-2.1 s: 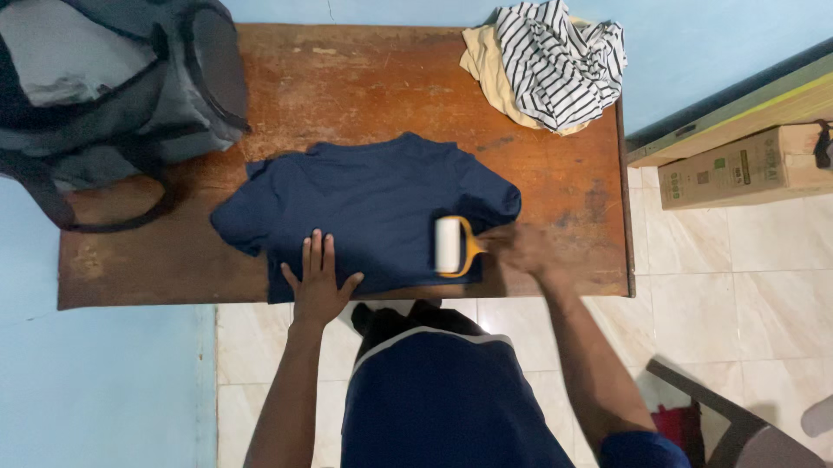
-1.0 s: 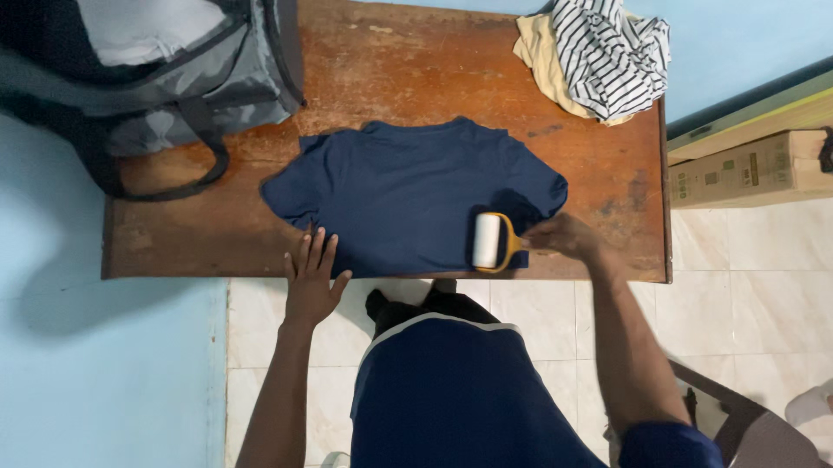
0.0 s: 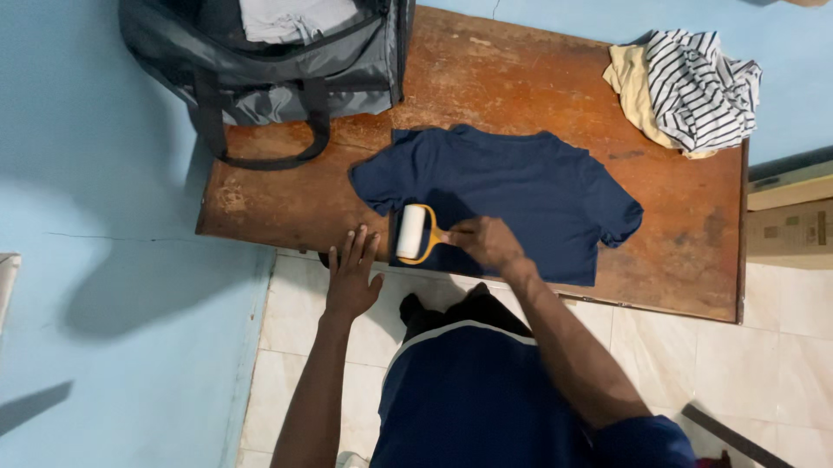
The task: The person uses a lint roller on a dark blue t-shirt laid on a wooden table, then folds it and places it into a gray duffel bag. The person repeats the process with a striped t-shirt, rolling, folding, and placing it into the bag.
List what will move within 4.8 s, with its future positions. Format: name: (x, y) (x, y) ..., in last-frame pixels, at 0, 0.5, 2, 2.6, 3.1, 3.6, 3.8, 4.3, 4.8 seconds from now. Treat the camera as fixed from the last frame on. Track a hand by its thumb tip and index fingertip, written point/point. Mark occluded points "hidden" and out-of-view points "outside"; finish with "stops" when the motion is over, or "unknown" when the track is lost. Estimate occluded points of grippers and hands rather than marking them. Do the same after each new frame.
yellow-handled lint roller: (428, 234) (421, 231) (415, 135) (446, 120) (498, 134) (538, 132) (503, 126) (512, 127) (552, 132)
left hand: (382, 275)/(377, 234) (384, 273)/(377, 233) (359, 160)/(355, 164) (350, 165)/(350, 169) (395, 145)/(384, 127) (434, 144)/(429, 107) (442, 154)/(437, 122) (441, 156)/(454, 117) (476, 204)/(466, 152)
right hand: (445, 238)/(454, 234) (441, 237)/(454, 236) (435, 143)/(435, 139) (470, 130)/(470, 124) (519, 146)/(518, 141) (557, 144)/(554, 139) (526, 139)/(524, 135) (535, 142)/(532, 134) (572, 148)/(564, 140)

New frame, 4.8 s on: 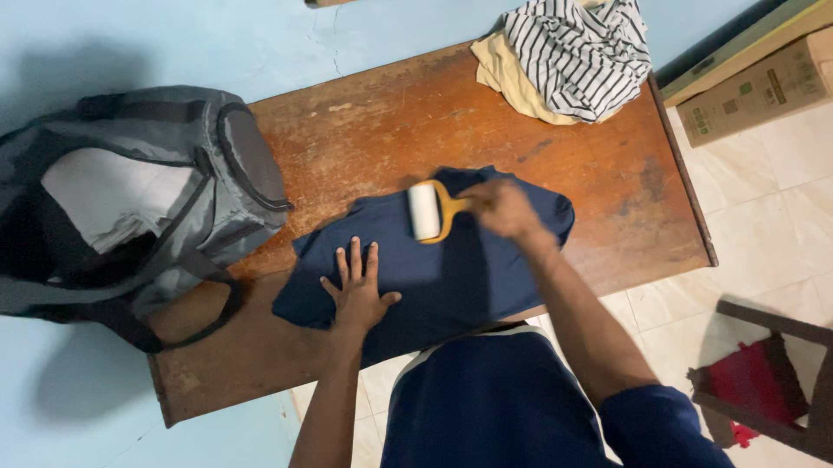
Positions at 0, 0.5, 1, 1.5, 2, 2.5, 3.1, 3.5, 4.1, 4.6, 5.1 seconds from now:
yellow-handled lint roller: (441, 209) (484, 221) (520, 243) (497, 272) (455, 279) (591, 192) (577, 154) stops
dark blue t-shirt: (423, 260) (423, 260) (423, 260) (423, 260) (423, 260) (423, 260) (423, 260) (439, 260) (462, 249) (412, 269) (400, 263)
left hand: (403, 298)/(372, 247) (399, 306)/(387, 268) (394, 329)/(374, 297) (404, 340)/(376, 308) (407, 341)/(380, 307) (419, 337)/(392, 302) (585, 294)/(580, 280) (580, 294)/(575, 280) (582, 304)/(586, 277) (425, 349)/(419, 352) (370, 357)/(364, 350)
right hand: (472, 206)/(462, 198) (522, 220)/(511, 214) (552, 249)/(543, 238) (529, 284)/(523, 269) (490, 298)/(487, 283) (628, 216)/(619, 212) (551, 179)/(550, 163) (525, 186)/(525, 161) (547, 169)/(547, 147) (411, 207)/(404, 196) (414, 226)/(407, 210)

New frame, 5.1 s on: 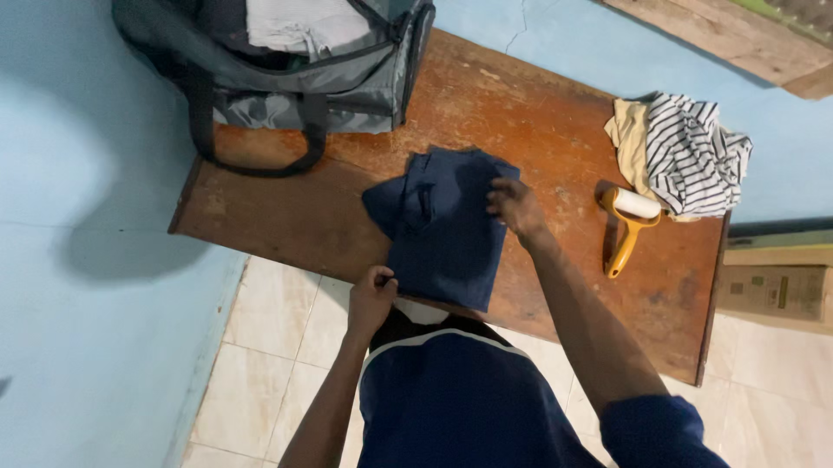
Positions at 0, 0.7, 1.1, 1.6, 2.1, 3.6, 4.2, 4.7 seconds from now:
yellow-handled lint roller: (631, 222) (631, 222) (631, 222) (631, 222) (610, 232) (532, 296) (525, 273) (492, 232)
dark blue t-shirt: (448, 227) (456, 225) (468, 221) (490, 236) (481, 236) stops
left hand: (395, 280)/(392, 272) (425, 293)/(418, 286) (464, 288)/(461, 273) (478, 291)/(473, 280) (469, 256)/(471, 220) (428, 288)/(433, 248) stops
right hand: (496, 194)/(493, 180) (507, 265)/(531, 241) (531, 275)/(544, 252) (607, 267)/(621, 259) (621, 267)/(627, 253) (577, 306)/(564, 292) (565, 283)/(560, 267) (530, 243)/(529, 231)

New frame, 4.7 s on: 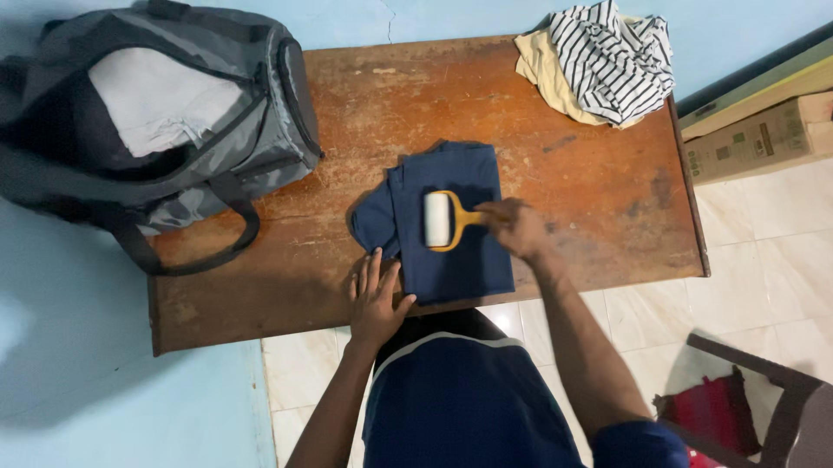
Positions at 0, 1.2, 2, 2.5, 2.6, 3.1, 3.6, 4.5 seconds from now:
yellow-handled lint roller: (454, 218) (439, 165) (399, 213) (523, 170) (523, 169) (522, 168) (454, 186) (483, 167)
dark blue t-shirt: (446, 227) (450, 222) (442, 222) (440, 216) (441, 218) (432, 211) (435, 218) (434, 218)
left hand: (414, 297)/(397, 263) (374, 224)/(354, 208) (337, 230)/(332, 224) (376, 231)/(358, 217) (372, 232)/(351, 218) (384, 208)/(373, 193) (413, 250)/(403, 222) (397, 289)/(405, 265)
right hand: (487, 220)/(482, 208) (469, 167)/(468, 158) (426, 206)/(419, 196) (549, 187)/(549, 180) (549, 187)/(548, 180) (544, 191)/(545, 185) (490, 191)/(486, 183) (515, 187)/(511, 177)

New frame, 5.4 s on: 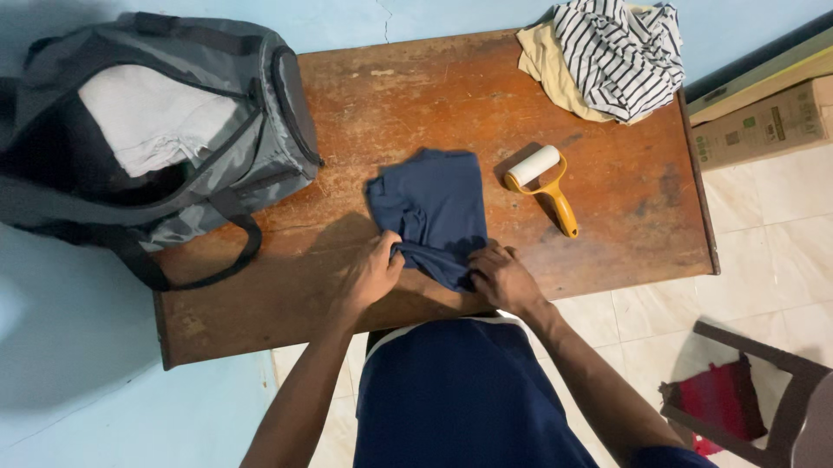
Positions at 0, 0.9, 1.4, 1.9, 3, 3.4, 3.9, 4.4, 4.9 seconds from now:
yellow-handled lint roller: (545, 183) (545, 183) (545, 183) (545, 183) (545, 183) (512, 188) (392, 255) (396, 247) (395, 224)
dark blue t-shirt: (431, 217) (428, 214) (424, 217) (428, 219) (415, 223) stops
left hand: (401, 252)/(398, 235) (381, 203)/(369, 197) (398, 250)/(378, 253) (384, 256)/(372, 259) (414, 253)/(373, 205) (380, 277)/(351, 238) (375, 284)/(350, 240) (375, 278)/(346, 242) (377, 272)/(348, 241)
right hand: (474, 281)/(473, 265) (472, 204)/(476, 205) (473, 224)/(487, 198) (485, 240)/(490, 199) (517, 202)/(533, 171) (532, 218)/(530, 197) (423, 251)/(413, 238) (427, 238)/(422, 231) (425, 219)/(423, 208)

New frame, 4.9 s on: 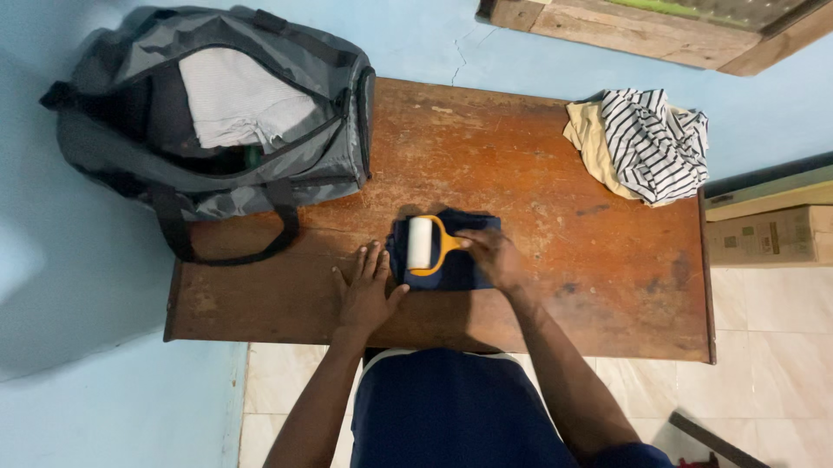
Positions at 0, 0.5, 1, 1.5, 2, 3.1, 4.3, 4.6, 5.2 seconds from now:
yellow-handled lint roller: (436, 243) (455, 229) (508, 234) (520, 251) (524, 271) (528, 247) (504, 222) (507, 252) (518, 257)
dark blue t-shirt: (446, 255) (446, 255) (446, 255) (446, 255) (446, 255) (443, 263) (442, 272) (445, 273) (453, 284)
left hand: (409, 286)/(385, 251) (408, 286)/(387, 250) (407, 283)/(385, 250) (412, 281)/(390, 234) (429, 287)/(434, 247) (408, 248)/(404, 223) (400, 242)/(388, 244) (401, 277)/(385, 274) (407, 296)/(385, 295)
right hand: (465, 244)/(463, 235) (480, 235)/(477, 224) (538, 238)/(532, 229) (538, 264)/(542, 248) (540, 284)/(541, 264) (544, 265)/(548, 253) (491, 242)/(500, 245) (493, 283)/(511, 274) (513, 286)/(525, 274)

